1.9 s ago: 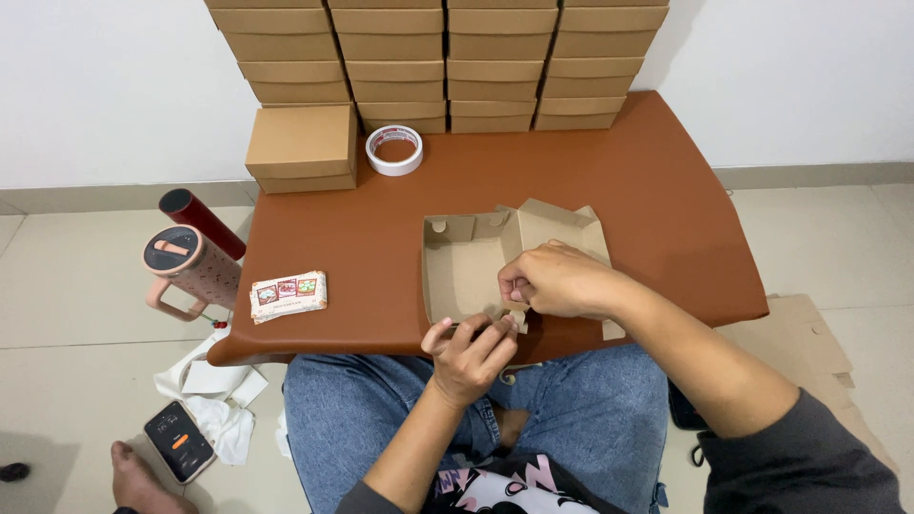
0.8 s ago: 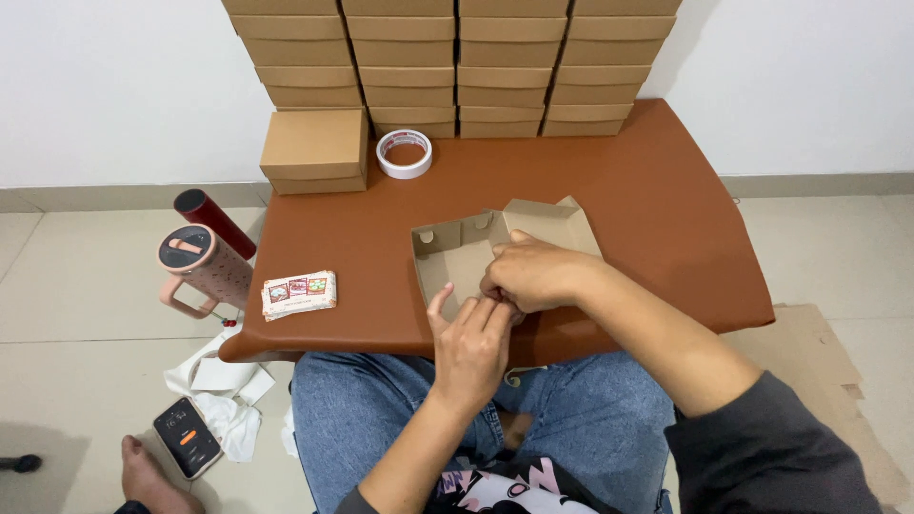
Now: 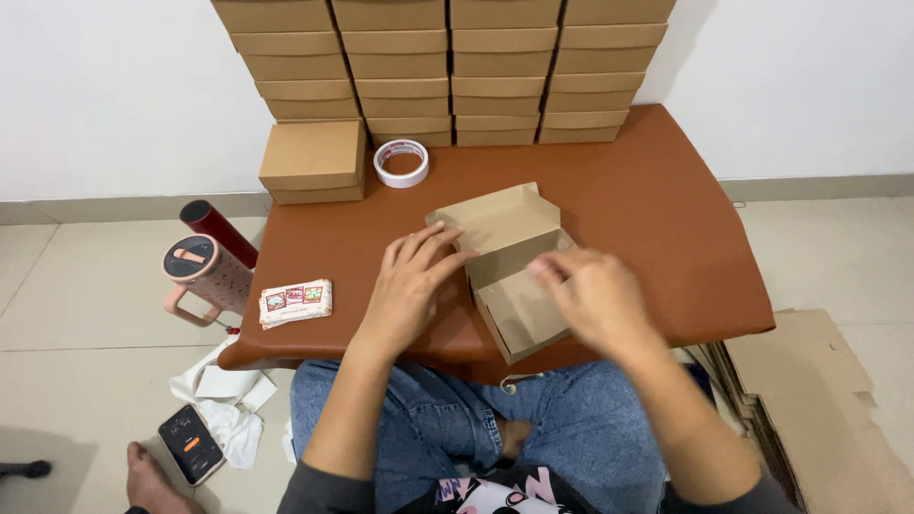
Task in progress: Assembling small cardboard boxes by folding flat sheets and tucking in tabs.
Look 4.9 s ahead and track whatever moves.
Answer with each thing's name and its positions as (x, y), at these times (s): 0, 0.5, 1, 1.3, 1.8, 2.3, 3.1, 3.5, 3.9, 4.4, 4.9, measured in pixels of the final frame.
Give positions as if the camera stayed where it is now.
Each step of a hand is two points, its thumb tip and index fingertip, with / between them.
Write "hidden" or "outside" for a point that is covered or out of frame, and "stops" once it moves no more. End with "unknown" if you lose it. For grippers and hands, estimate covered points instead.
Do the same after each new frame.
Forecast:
brown cardboard box with hinged lid: (508, 268) (496, 257) (496, 261) (506, 263) (500, 258) (505, 265) (495, 263) (503, 266) (490, 270) (504, 283) (498, 283)
left hand: (432, 275)/(466, 260) (460, 285)/(451, 287) (475, 301)/(471, 297) (487, 293)/(489, 289) (512, 292)/(502, 289) (515, 296)/(505, 299) (513, 318)/(510, 302) (523, 321)/(514, 308) (522, 311)/(518, 301) (479, 407)/(474, 355) (463, 381)/(463, 376)
right hand: (543, 269)/(545, 266) (542, 324)/(521, 322) (535, 330)/(522, 329) (516, 319)/(506, 318) (525, 315)/(520, 319) (528, 317)/(531, 328) (532, 290)/(529, 297) (530, 300)/(531, 307) (540, 304)/(530, 307) (561, 307)/(551, 308) (497, 368)/(479, 366)

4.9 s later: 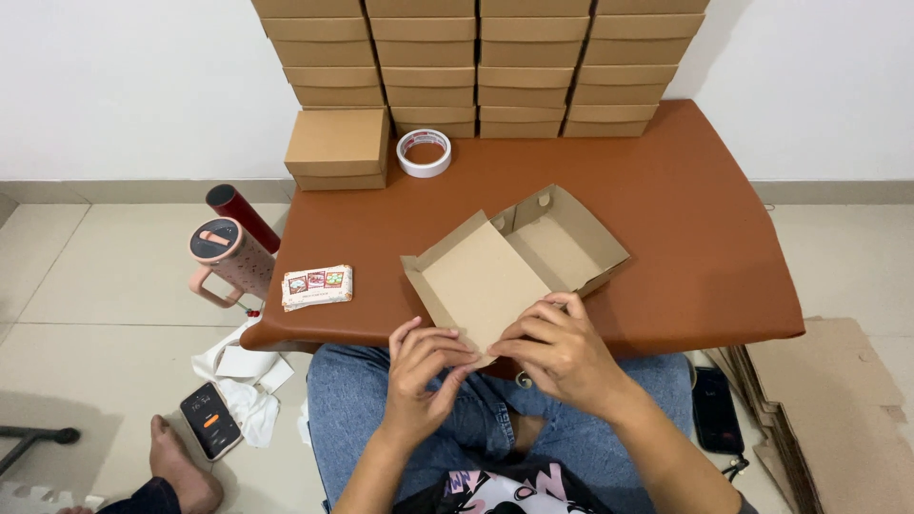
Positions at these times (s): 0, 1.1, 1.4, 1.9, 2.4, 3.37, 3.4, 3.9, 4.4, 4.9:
brown cardboard box with hinged lid: (514, 271) (510, 267) (510, 266) (507, 263) (505, 262) (512, 285) (515, 285) (551, 246) (541, 245) (538, 245)
left hand: (475, 368)/(475, 364) (461, 335)/(456, 337) (463, 335)/(459, 339) (486, 370)/(474, 337) (484, 360)/(473, 343) (482, 366)/(482, 354) (463, 367)/(475, 355) (563, 315)/(565, 312) (596, 303)/(594, 304) (587, 311)/(588, 311)
right hand: (510, 357)/(492, 355) (477, 352)/(480, 358) (479, 351)/(481, 354) (486, 354)/(483, 350) (491, 334)/(469, 335) (556, 381)/(552, 392) (565, 371)/(560, 386) (667, 292)/(647, 271) (627, 334)/(621, 323) (629, 323)/(633, 317)

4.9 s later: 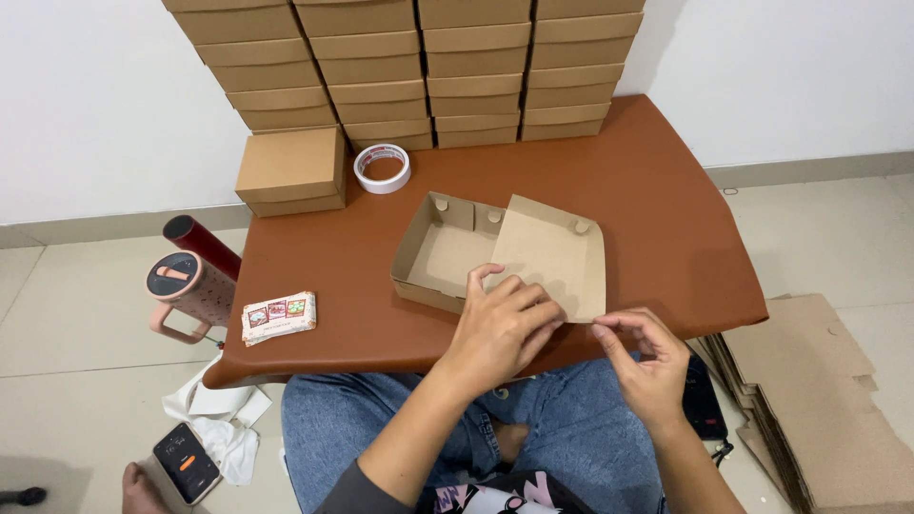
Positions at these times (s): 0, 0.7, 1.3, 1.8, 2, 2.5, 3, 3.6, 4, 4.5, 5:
brown cardboard box with hinged lid: (501, 258) (487, 269) (483, 268) (485, 267) (483, 268) (484, 267) (484, 272) (481, 272) (472, 278) (474, 283) (462, 279)
left hand: (554, 321)/(555, 321) (560, 336)/(557, 350) (556, 334)/(553, 346) (554, 336)/(554, 347) (551, 338)/(549, 351) (551, 334)/(550, 329) (553, 340)/(543, 336) (544, 348)/(545, 337) (542, 342)/(542, 340) (542, 330)/(540, 311) (478, 353)/(474, 351)
right hand: (597, 328)/(600, 322) (574, 324)/(570, 324) (572, 324)/(574, 327) (566, 328)/(567, 330) (564, 329)/(565, 333) (573, 323)/(571, 334) (568, 329)/(567, 334) (562, 329)/(561, 332) (567, 319)/(557, 327) (578, 317)/(576, 314) (518, 319)/(520, 275)

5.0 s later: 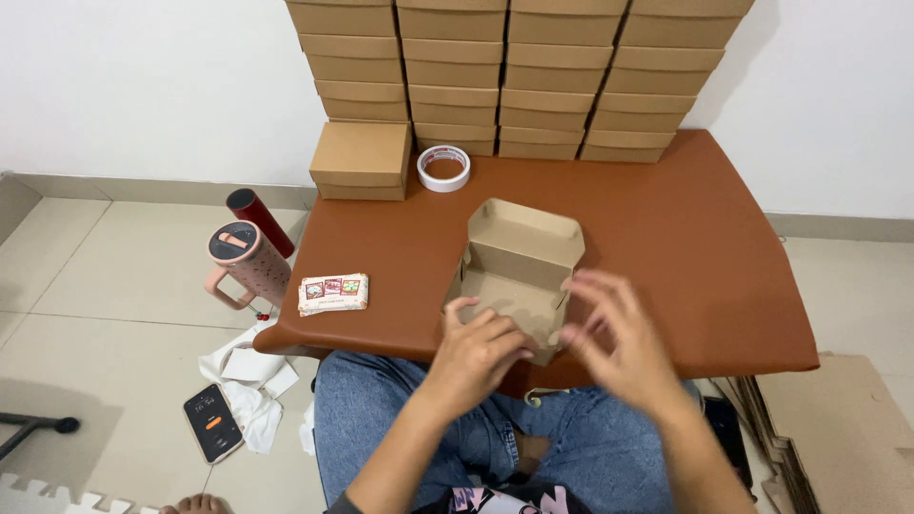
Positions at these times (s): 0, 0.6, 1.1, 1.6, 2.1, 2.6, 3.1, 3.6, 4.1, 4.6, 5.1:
brown cardboard box with hinged lid: (514, 278) (518, 246) (518, 246) (518, 246) (518, 246) (518, 246) (518, 246) (518, 246) (525, 237) (533, 274) (526, 276)
small white printed card: (333, 293) (333, 293) (333, 290) (332, 291) (342, 273) (500, 264) (513, 280) (518, 274) (518, 274) hidden hidden
left hand: (527, 350)/(523, 347) (448, 314)/(448, 278) (328, 313)/(318, 265) (326, 311)/(319, 272) (309, 281)/(307, 265) (470, 271)/(475, 244) (489, 272)/(496, 274) (480, 219)/(461, 221) (462, 226)/(462, 207) (464, 272)/(488, 243) (475, 320)/(488, 290)
right hand: (568, 323)/(576, 281) (546, 319)/(560, 285) (339, 313)/(350, 266) (340, 310)/(342, 272) (348, 295)/(344, 247) (524, 271)/(519, 239) (538, 272)/(535, 273) (572, 204)/(584, 207) (589, 222)/(591, 182) (600, 275)/(579, 257) (586, 317)/(580, 290)

